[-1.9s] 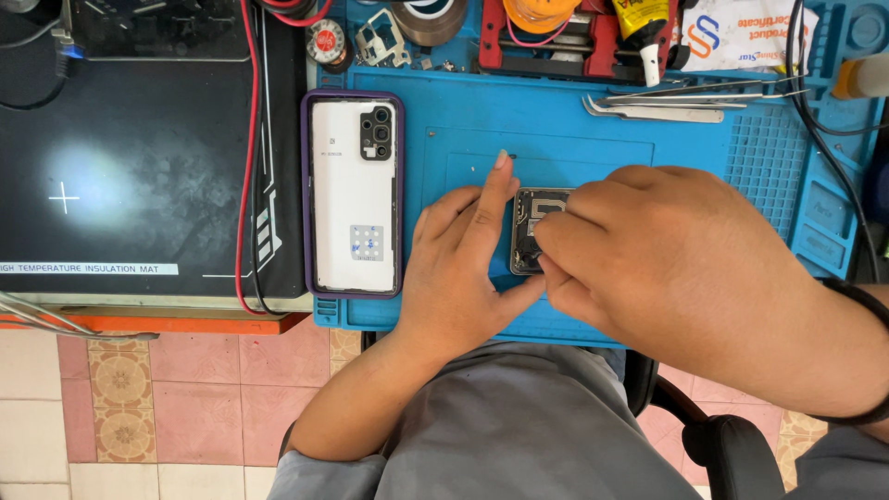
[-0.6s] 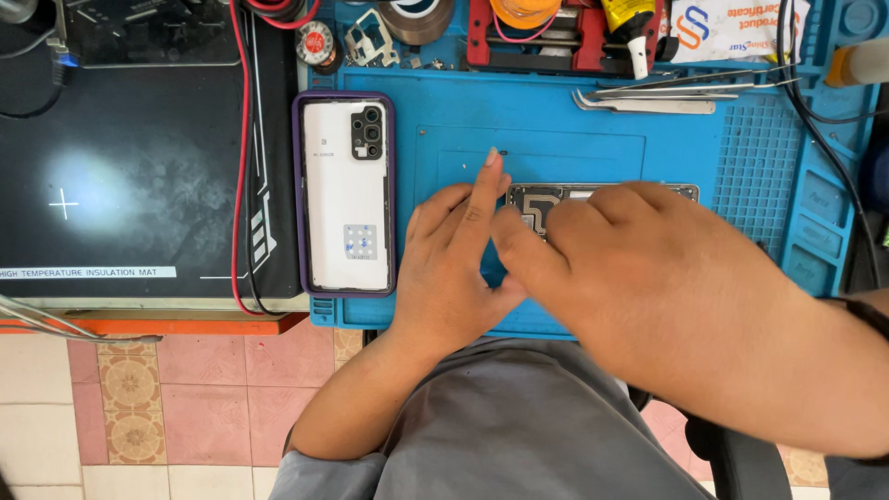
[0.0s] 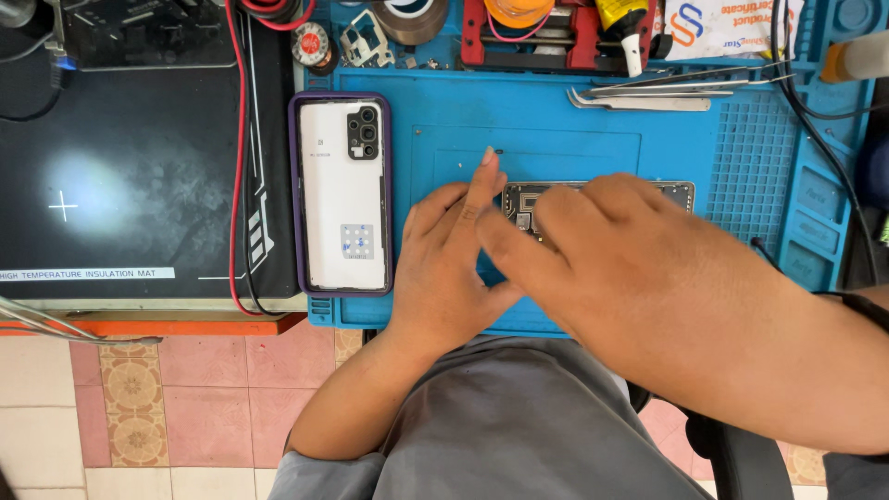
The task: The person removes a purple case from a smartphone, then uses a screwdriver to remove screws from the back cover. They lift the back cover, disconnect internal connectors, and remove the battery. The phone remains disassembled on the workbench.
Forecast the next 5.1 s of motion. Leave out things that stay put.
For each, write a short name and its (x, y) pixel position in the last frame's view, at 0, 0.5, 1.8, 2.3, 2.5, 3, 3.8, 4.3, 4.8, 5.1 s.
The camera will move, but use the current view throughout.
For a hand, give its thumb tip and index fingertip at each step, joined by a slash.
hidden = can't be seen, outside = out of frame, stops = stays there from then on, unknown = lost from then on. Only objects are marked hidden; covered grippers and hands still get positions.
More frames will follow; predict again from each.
opened smartphone: (597, 222) (596, 222) (588, 225) (591, 226) (592, 225) (595, 224) (585, 228) (533, 220) (550, 228) (564, 233)
gray precision screwdriver: hidden hidden (614, 236) (605, 241) (605, 243) (606, 246) (726, 195) (716, 194) stops
left hand: (531, 265)/(488, 153) (528, 263)/(488, 155) (511, 252)/(510, 227) (517, 260)/(511, 232) (516, 253)/(506, 238) (541, 276)/(505, 184) (525, 279)/(489, 182) (492, 241)/(467, 168) unknown
right hand: (592, 283)/(515, 225) (595, 301)/(505, 242) (622, 242)/(622, 228) (616, 247)/(620, 232) (614, 250)/(618, 233) (614, 253)/(624, 233) (722, 221)/(741, 215) (680, 214)/(694, 210) (675, 214)/(688, 206) (682, 220)/(701, 212)

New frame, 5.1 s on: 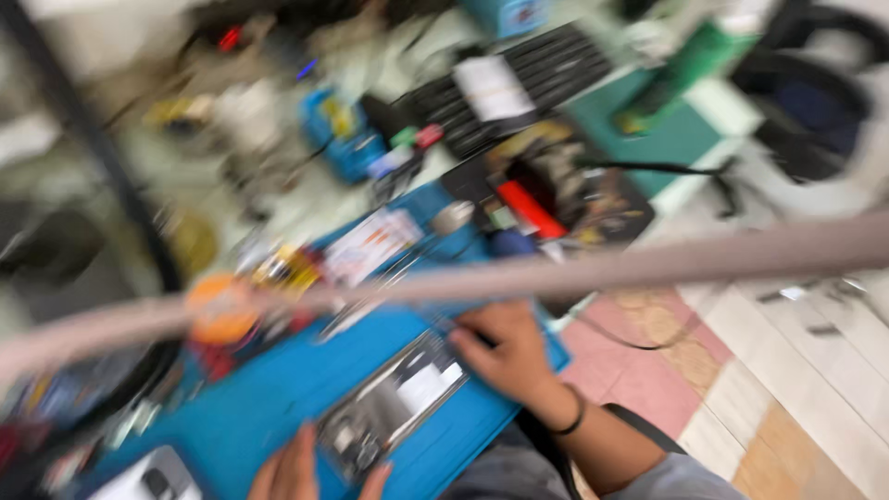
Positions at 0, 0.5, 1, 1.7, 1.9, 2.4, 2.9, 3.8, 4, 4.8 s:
opened smartphone: (393, 407) (397, 400) (400, 397) (402, 396) (403, 396) (403, 395) (401, 397) (397, 403) (388, 429) (378, 450)
black motherboard cover with foil flap: (361, 431) (361, 431) (361, 431) (362, 431) (361, 431) (365, 426) (367, 426) (326, 393) (207, 460) outside
left hand: (367, 444)/(295, 408) (396, 465)/(319, 420) (393, 467)/(323, 425) (392, 468)/(333, 427) (391, 467)/(333, 428) (395, 464)/(335, 428) (396, 463)/(319, 421) (400, 455)/(345, 441) (402, 452)/(349, 430) (400, 448)/(355, 423)
right hand: (455, 336)/(460, 324) (512, 323)/(510, 309) (481, 411)/(436, 375) outside/(382, 446) (391, 471)/(382, 430) (398, 431)/(391, 420) (403, 429)/(400, 422) (368, 398)/(361, 378) (276, 426)/(207, 424) (223, 494)/outside

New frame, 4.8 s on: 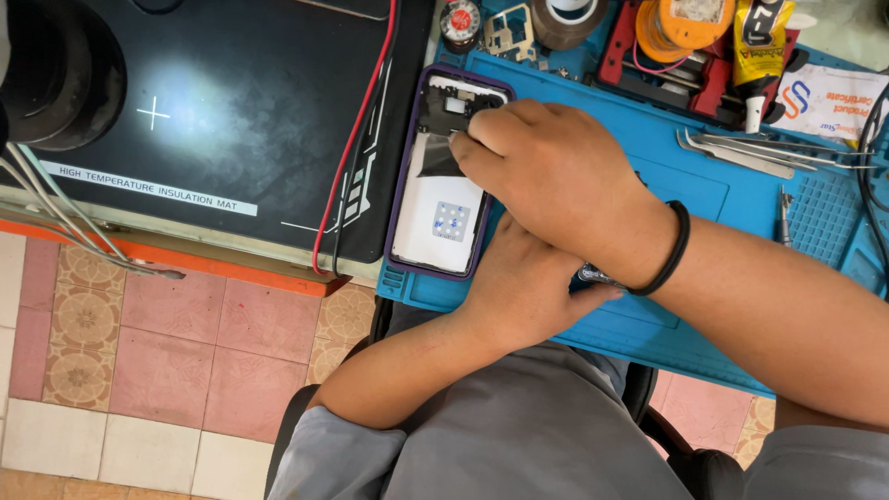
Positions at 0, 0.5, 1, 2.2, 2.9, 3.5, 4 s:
opened smartphone: (597, 275) (636, 277) (664, 260) (671, 243) (672, 258) (666, 264) (675, 261)
gray precision screwdriver: (785, 229) (774, 247) (765, 261) (435, 166) stops
black motherboard cover with foil flap: (456, 122) (472, 134) stops
left hand: (613, 294)/(607, 237) (603, 297)/(600, 234) (595, 295)/(594, 197) (593, 279)/(598, 205) (600, 300)/(594, 169) stops
right hand: (491, 173)/(467, 147) (579, 194)/(556, 143) (753, 292)/(790, 260) (419, 197)/(424, 181) (669, 291)/(688, 201) (663, 324)/(691, 227) (660, 287)/(636, 271)

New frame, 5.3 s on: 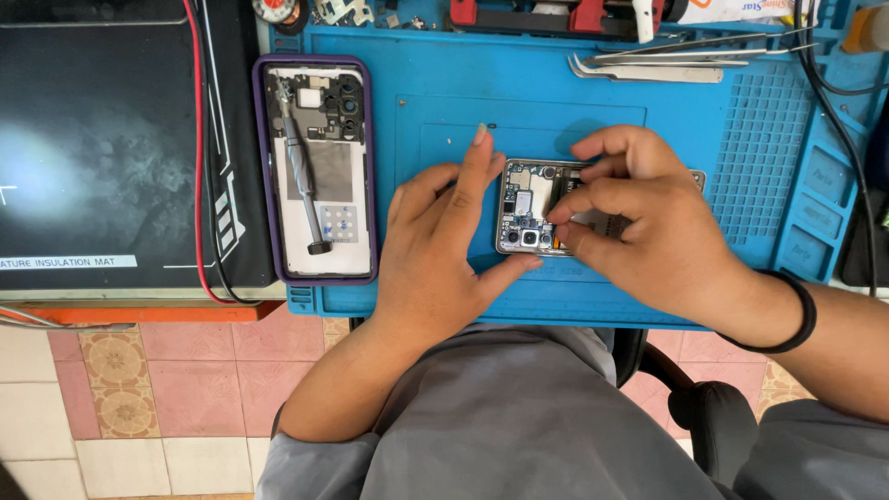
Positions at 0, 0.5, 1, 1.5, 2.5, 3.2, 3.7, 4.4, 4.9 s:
opened smartphone: (597, 208) (597, 209) (597, 208) (581, 201) (551, 220) stops
black and orange ribbon cable: hidden hidden (615, 187) (609, 193) (573, 241) (573, 240) (570, 242) (572, 270) (563, 313)
left hand: (536, 264)/(479, 133) (536, 263)/(479, 133) (531, 259)/(478, 134) (517, 236)/(473, 137) (537, 285)/(507, 161) (538, 287)/(505, 169) (537, 290)/(503, 172) (536, 287)/(507, 173) (535, 282)/(507, 173)
right hand: (564, 239)/(557, 215) (553, 237)/(556, 217) (589, 205)/(585, 179) (586, 266)/(621, 149) (589, 202)/(602, 185) (586, 205)/(595, 182) (580, 203)/(595, 185) (568, 324)/(577, 301) (549, 381)/(550, 355)

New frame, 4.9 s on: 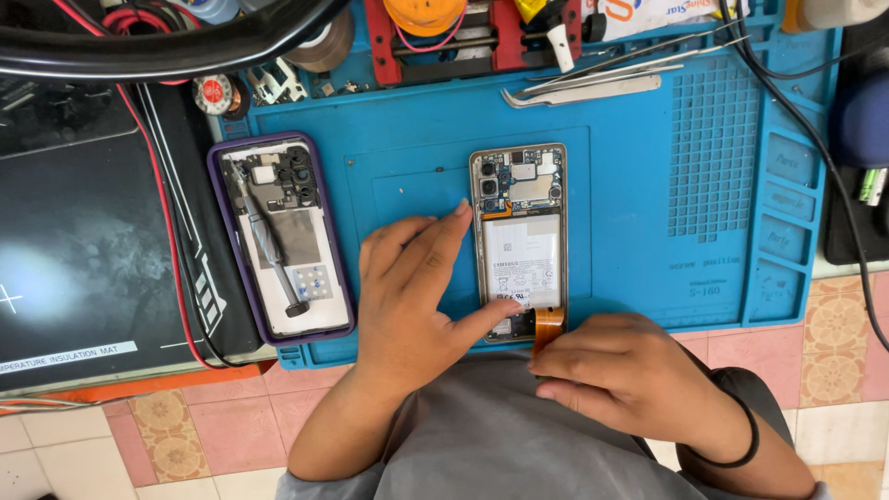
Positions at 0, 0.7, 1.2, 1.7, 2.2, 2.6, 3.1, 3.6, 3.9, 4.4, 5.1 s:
red and black test leads: (182, 285) (182, 285) (182, 285) (182, 285) (182, 285) (182, 285) (182, 285) (182, 285) (225, 300) (173, 400) outside
black and orange ribbon cable: (547, 331) (555, 307) (553, 290) (551, 290) (552, 290) (550, 288) (559, 281) (568, 270) (563, 275) (547, 289) (547, 289)
left hand: (516, 304)/(467, 208) (513, 305)/(474, 215) (514, 305)/(477, 221) (514, 305)/(478, 224) (508, 294)/(477, 223) (493, 279)/(474, 227) (489, 368)/(461, 317) (283, 362)/(233, 366) (307, 326)/(270, 338) (271, 434)/(267, 412) (83, 468)/(75, 449)
right hand: (545, 399)/(542, 373) (572, 370)/(579, 338) (628, 324)/(643, 281) (581, 293)/(566, 251) (586, 287)/(575, 257) (597, 278)/(599, 244) (626, 254)/(636, 216) (645, 237)/(653, 211) (638, 236)/(649, 212) (678, 251)/(678, 240) (511, 456)/(473, 403)

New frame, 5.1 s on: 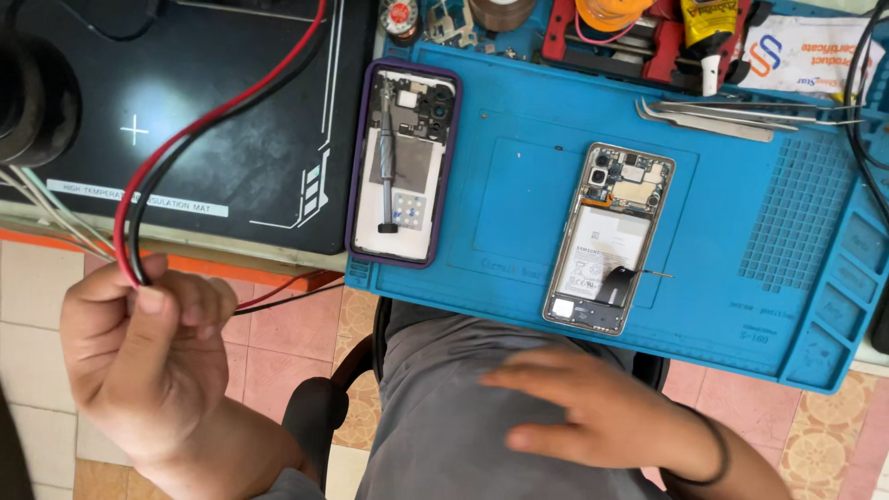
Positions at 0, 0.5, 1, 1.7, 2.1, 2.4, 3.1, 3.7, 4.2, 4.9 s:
gray precision screwdriver: (386, 154) (386, 154) (386, 154) (386, 154) (386, 154) (392, 157) (649, 128) (680, 176) (669, 172) (661, 170)
red and black test leads: (135, 222) (244, 203) (276, 193) stops
left hand: (152, 298)/(154, 278) (238, 254)/(222, 245) (236, 265)/(210, 269) (541, 381)/(536, 280) (563, 369)/(545, 294) (567, 362)/(549, 292) (574, 335)/(557, 271) (578, 351)/(587, 263) stops
right hand: (519, 443)/(493, 385) (613, 317)/(692, 252) (616, 308)/(677, 254) (722, 310)/(736, 311) (497, 215)/(487, 197) (379, 210)/(390, 205) (684, 161)/(692, 121) (699, 184)/(711, 166) (691, 184)/(702, 165) (689, 169)/(715, 164)

